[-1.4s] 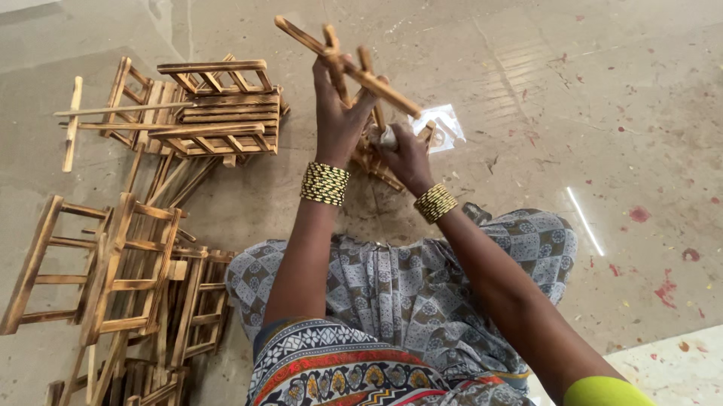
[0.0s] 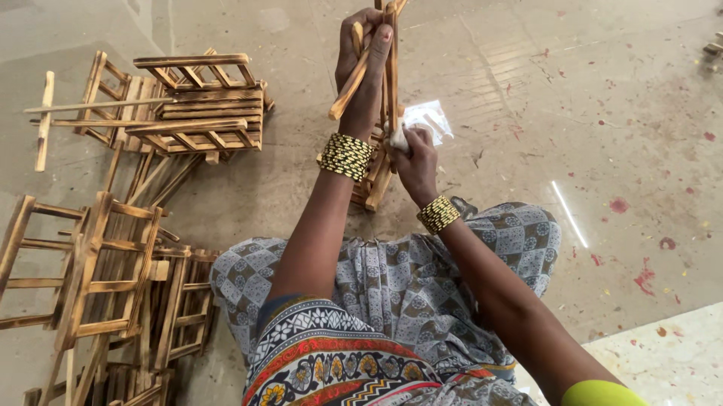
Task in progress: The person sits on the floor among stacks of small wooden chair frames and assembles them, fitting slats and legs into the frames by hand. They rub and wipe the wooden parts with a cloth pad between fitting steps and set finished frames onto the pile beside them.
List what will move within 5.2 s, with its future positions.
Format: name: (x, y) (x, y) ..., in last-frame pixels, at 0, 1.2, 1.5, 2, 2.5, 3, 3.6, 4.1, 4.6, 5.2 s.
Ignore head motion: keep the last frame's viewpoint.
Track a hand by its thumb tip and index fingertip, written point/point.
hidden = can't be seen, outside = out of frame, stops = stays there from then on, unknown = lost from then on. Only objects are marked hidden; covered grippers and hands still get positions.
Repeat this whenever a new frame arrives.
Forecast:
small wooden cart frame with long poles: (382, 130) (384, 140) (380, 138) (383, 136) (379, 137) (385, 121) (368, 135) (357, 135) (347, 133) (348, 122)
grey-white cloth pad: (399, 138) (402, 60) (400, 118) (401, 33) (396, 136) (383, 160) (389, 111) (385, 130) (384, 166) (355, 151)
left hand: (386, 33)/(382, 18) (383, 35)/(380, 20) (384, 36)/(378, 19) (376, 37)/(373, 18) (380, 35)/(376, 22) (375, 95)/(379, 85) (356, 95)/(359, 84) (330, 86)/(336, 75) (297, 85)/(307, 71) (305, 77)/(316, 63)
right hand: (390, 141)/(399, 125) (388, 69)/(406, 59) (388, 122)/(407, 118) (398, 49)/(407, 26) (386, 135)/(402, 131) (374, 177)/(374, 160) (374, 119)/(374, 117) (379, 138)/(381, 132) (373, 166)/(377, 154) (350, 157)/(357, 150)

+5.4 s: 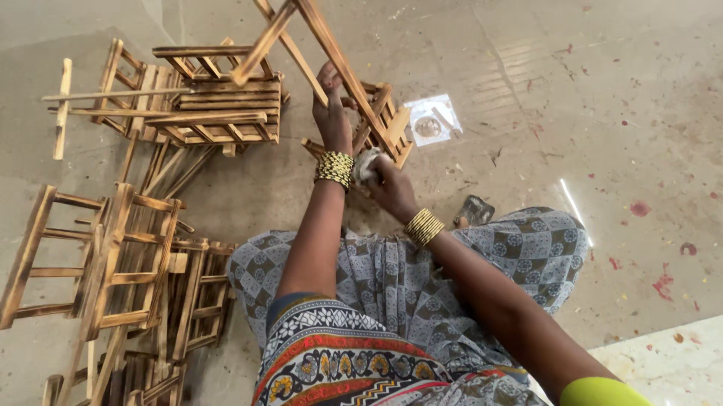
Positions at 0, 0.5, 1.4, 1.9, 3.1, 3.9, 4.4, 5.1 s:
small wooden cart frame with long poles: (367, 118) (357, 117) (356, 134) (384, 143) (383, 133) (391, 117) (388, 137) (390, 128)
grey-white cloth pad: (366, 166) (381, 116) (370, 109) (404, 125) (397, 110) (378, 136) (377, 64) (406, 148)
left hand: (328, 66)/(328, 49) (321, 68)/(329, 53) (334, 76)/(347, 70) (381, 67)/(356, 43) (370, 48)/(359, 13) (347, 67)/(328, 30) (351, 68)/(329, 12) (291, 105)/(319, 61)
right hand: (365, 171)/(372, 165) (371, 127)/(382, 114) (362, 117)/(372, 97) (394, 126)/(407, 116) (382, 111)/(392, 96) (372, 141)/(381, 122) (370, 73)/(378, 61) (398, 150)/(403, 145)

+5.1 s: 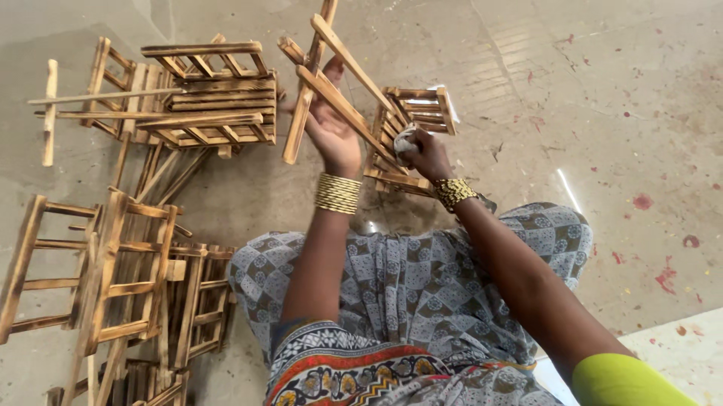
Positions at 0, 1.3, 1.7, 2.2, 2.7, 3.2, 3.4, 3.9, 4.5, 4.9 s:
small wooden cart frame with long poles: (390, 126) (361, 142) (370, 139) (366, 138) (360, 136) (367, 132) (385, 119) (387, 127) (374, 117) (385, 137)
grey-white cloth pad: (406, 144) (377, 131) (387, 172) (381, 173) (403, 152) (426, 135) (409, 116) (401, 119) (378, 139) (381, 29)
left hand: (288, 105)/(315, 58) (288, 90)/(292, 89) (301, 81)/(309, 83) (285, 85)/(292, 84) (283, 73)/(274, 68) (306, 58)/(283, 68) (375, 52)/(326, 45) (388, 66)/(356, 16) (356, 38)/(337, 4) (364, 80)/(348, 0)
right hand: (397, 147)/(402, 142) (374, 135)/(378, 121) (378, 179)/(389, 173) (369, 176)/(380, 172) (403, 155)/(403, 136) (421, 145)/(431, 127) (405, 122)/(414, 97) (396, 116)/(406, 102) (369, 133)/(376, 124) (380, 44)/(391, 24)

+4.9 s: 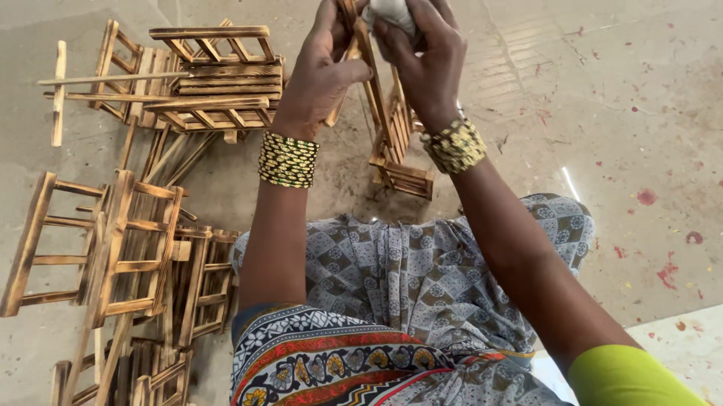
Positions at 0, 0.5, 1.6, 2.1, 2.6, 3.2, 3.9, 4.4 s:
small wooden cart frame with long poles: (391, 124) (389, 134) (387, 145) (375, 123) (386, 113) (417, 123) (400, 129) (400, 131)
grey-white cloth pad: (390, 14) (400, 99) (368, 73) (424, 130) (435, 143) (440, 138) (447, 133) (464, 138)
left hand: (371, 66)/outside (342, 84)/outside (352, 53)/(347, 10) (313, 56)/outside (300, 80)/(267, 32) (321, 148)/(312, 136) (411, 139)/(407, 132) (407, 156)/(409, 145)
right hand: (388, 29)/(399, 9) (388, 98)/(401, 87) (365, 88)/(373, 59) (424, 132)/(427, 123) (432, 151)/(432, 130) (423, 139)/(415, 129) (444, 133)/(450, 109) (462, 134)/(463, 128)

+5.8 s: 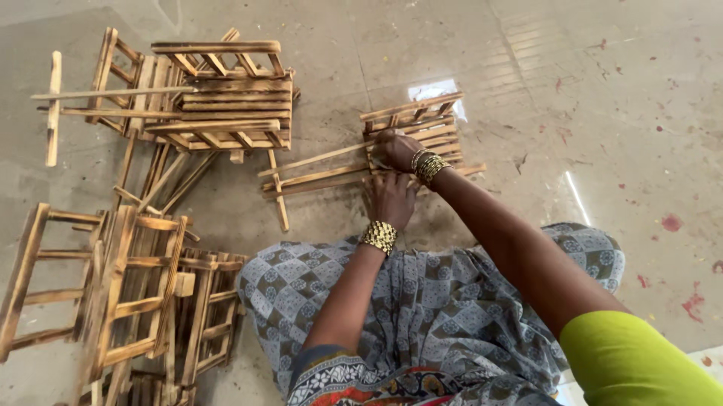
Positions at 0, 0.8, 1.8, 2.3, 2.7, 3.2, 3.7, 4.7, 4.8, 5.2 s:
grey-white cloth pad: (378, 152) (428, 149) (430, 171) (464, 155) (507, 124) (425, 175) (449, 167) (457, 167) (448, 166) hidden
left hand: (416, 183)/(408, 174) (419, 183)/(415, 179) (407, 164)/(417, 154) (398, 156)/(409, 150) (406, 165)/(411, 162) (404, 162)/(412, 148) (395, 165)/(400, 161) (400, 181)/(401, 167) (385, 175)/(398, 161) (382, 175)/(387, 164)
right hand: (366, 153)/(357, 149) (413, 145)/(408, 138) (422, 166)/(422, 162) (462, 144)/(457, 134) (520, 101)/(516, 88) (411, 161)/(412, 148) (449, 170)/(439, 152) (455, 162)/(453, 156) (448, 169)/(443, 153) (404, 175)/(401, 170)

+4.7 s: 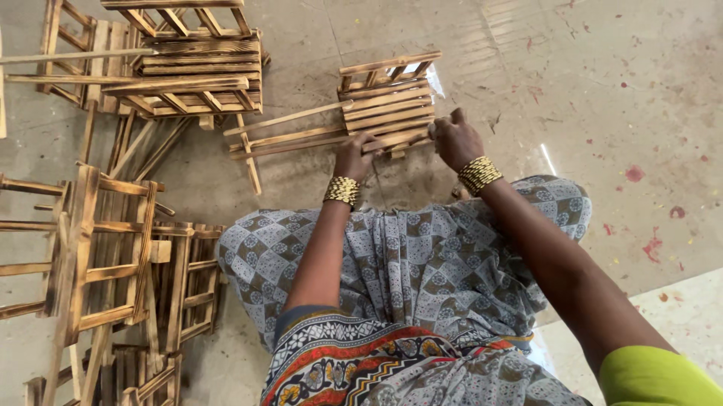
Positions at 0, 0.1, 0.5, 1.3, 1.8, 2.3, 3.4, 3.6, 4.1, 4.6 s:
small wooden cart frame with long poles: (371, 113) (372, 111) (373, 114) (375, 113) (371, 114) (379, 115) (376, 119) (392, 113) (395, 102) (377, 98)
grey-white cloth pad: (434, 130) (424, 129) hidden hidden (432, 93) (358, 117) (436, 126) (449, 127) (441, 129) (434, 119)
left hand: (378, 147)/(379, 133) (363, 142)/(375, 127) (360, 142)/(364, 130) (366, 139)/(366, 131) (367, 148)/(366, 127) (371, 152)/(371, 128) (333, 142)/(328, 162) (311, 130)/(294, 149) (289, 70)/(284, 76) (285, 19)/outside
right hand: (431, 125)/(429, 119) (425, 132)/(419, 116) (382, 139)/(378, 134) (366, 148)/(366, 137) (424, 76)/(423, 76) (345, 111)/(342, 111) (399, 138)/(398, 135) (410, 140)/(410, 132) (435, 134)/(439, 123) (424, 133)/(431, 106)

